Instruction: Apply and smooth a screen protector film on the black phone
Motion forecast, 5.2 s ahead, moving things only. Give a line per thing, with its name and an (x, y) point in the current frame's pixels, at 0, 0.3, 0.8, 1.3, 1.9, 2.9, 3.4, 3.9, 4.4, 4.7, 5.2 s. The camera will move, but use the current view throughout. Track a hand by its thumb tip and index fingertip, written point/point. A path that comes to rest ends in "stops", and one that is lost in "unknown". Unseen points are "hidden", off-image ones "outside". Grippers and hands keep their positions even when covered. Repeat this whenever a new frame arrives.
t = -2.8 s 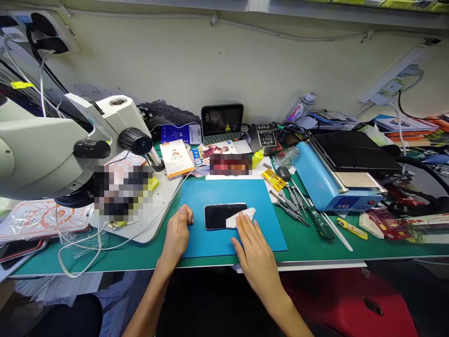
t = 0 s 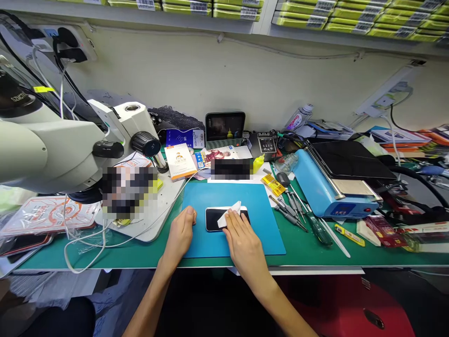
white cleaning wipe: (229, 214) (226, 216) (243, 226) (240, 219) (223, 214) (231, 226) (246, 225) (232, 223) (239, 210) stops
left hand: (190, 208)/(193, 224) (190, 208)/(193, 223) (193, 208)/(194, 224) (194, 209)/(194, 224) (191, 208)/(193, 224) (197, 217)/(193, 226) unknown
right hand: (226, 226)/(223, 208) (225, 231)/(223, 213) (240, 237)/(240, 217) (232, 238)/(236, 216) (211, 237)/(218, 216) (236, 235)/(225, 228) (252, 227)/(255, 221) (236, 230)/(235, 229) (239, 219)/(229, 210) (238, 219)/(227, 210) (244, 216)/(237, 208)

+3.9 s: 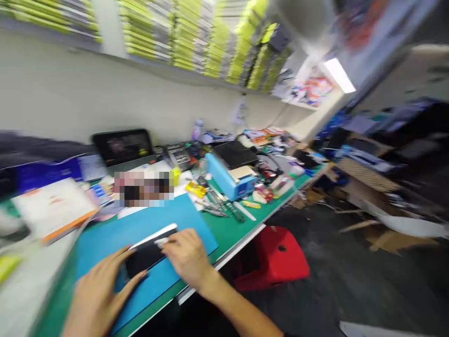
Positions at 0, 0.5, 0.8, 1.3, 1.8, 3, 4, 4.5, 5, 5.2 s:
white cleaning wipe: (162, 243) (163, 226) (161, 226) (163, 223) (190, 199) stops
clear screen protector: (149, 253) (149, 253) (149, 253) (149, 253) (149, 253) (153, 245) stops
right hand: (162, 250)/(162, 249) (162, 236)/(149, 233) (161, 237)/(147, 234) (166, 230)/(158, 226) (184, 230)/(176, 218) (183, 238)/(173, 234) (181, 237)/(169, 233) stops

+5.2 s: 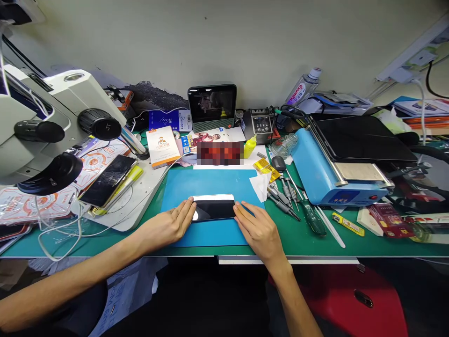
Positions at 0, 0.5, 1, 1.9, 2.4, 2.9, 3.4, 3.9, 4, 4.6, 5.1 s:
clear screen protector: (213, 208) (213, 208) (213, 207) (214, 207) (212, 207) (212, 206) (212, 206) (213, 206) (212, 206) (212, 205) (209, 199)
right hand: (240, 217)/(229, 207) (239, 217)/(230, 208) (239, 217)/(230, 207) (236, 199)/(230, 184) (217, 176)/(217, 160) (229, 176)/(226, 171) (232, 175)/(229, 168) (233, 175)/(231, 171) (233, 175)/(230, 172) (226, 176)/(222, 170) (238, 195)/(230, 185)

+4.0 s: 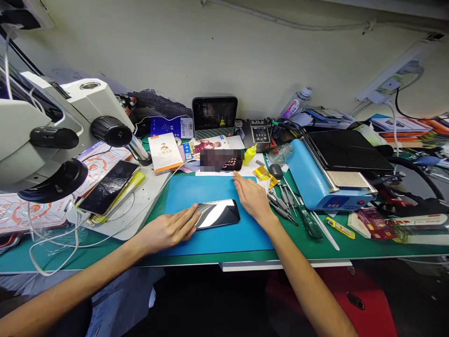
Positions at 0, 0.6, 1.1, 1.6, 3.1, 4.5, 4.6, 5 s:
clear screen protector: (216, 213) (216, 212) (215, 206) (220, 195) (223, 192) stops
left hand: (191, 225)/(200, 214) (192, 226)/(201, 213) (193, 226)/(209, 216) (198, 189)/(203, 188) (209, 160)/(204, 152) (203, 158)/(204, 156) (199, 157)/(205, 156) (200, 158)/(205, 151)
right hand: (235, 182)/(232, 178) (229, 183)/(225, 177) (242, 202)/(233, 191) (255, 201)/(243, 190) (238, 166)/(242, 159) (241, 166)/(242, 152) (242, 166)/(242, 151) (251, 159)/(243, 147)

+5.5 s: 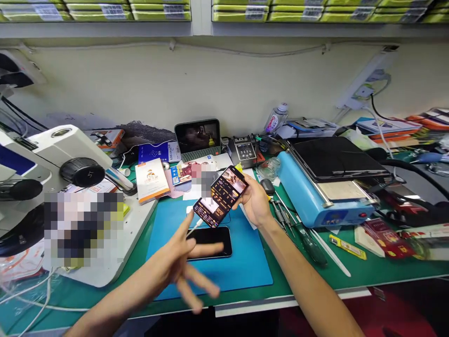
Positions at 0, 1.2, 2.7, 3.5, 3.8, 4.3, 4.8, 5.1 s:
smartphone with lit screen: (221, 197) (199, 210) (198, 209) (198, 209) (199, 209) (199, 211) (200, 214) (202, 217)
white charging cable: (189, 234) (166, 298) (170, 291) (171, 288) (171, 289) (170, 291) (174, 292) (178, 291)
left hand: (195, 238)/(191, 213) (189, 215)/(199, 193) (194, 226)/(195, 191) (191, 228)/(194, 190) (192, 227)/(194, 191) (192, 231)/(197, 192) (198, 230)/(199, 194) (199, 234)/(198, 196)
right hand: (243, 176)/(233, 174) (221, 192)/(214, 176) (215, 206)/(211, 177) (213, 203)/(210, 176) (213, 203)/(211, 176) (214, 202)/(210, 178) (215, 201)/(211, 181) (216, 197)/(213, 184)

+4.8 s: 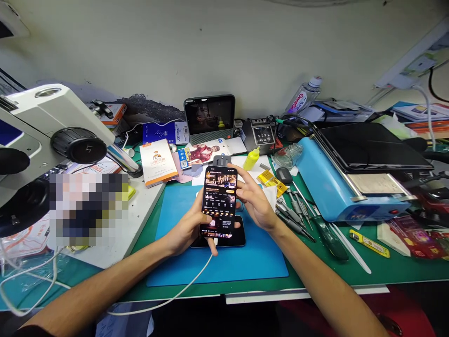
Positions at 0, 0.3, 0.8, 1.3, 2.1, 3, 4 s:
white charging cable: (189, 285) (194, 283) (200, 282) (199, 283) (197, 284) (199, 283) (192, 284)
left hand: (215, 219)/(213, 180) (215, 224)/(212, 182) (215, 228)/(214, 184) (214, 230)/(214, 184) (214, 232)/(214, 183) (212, 231)/(215, 184) (204, 196)/(214, 181)
right hand: (235, 189)/(228, 166) (236, 184)/(231, 169) (239, 187)/(234, 172) (238, 188)/(233, 172) (240, 187)/(232, 172) (239, 187)/(232, 172) (244, 179)/(233, 173)

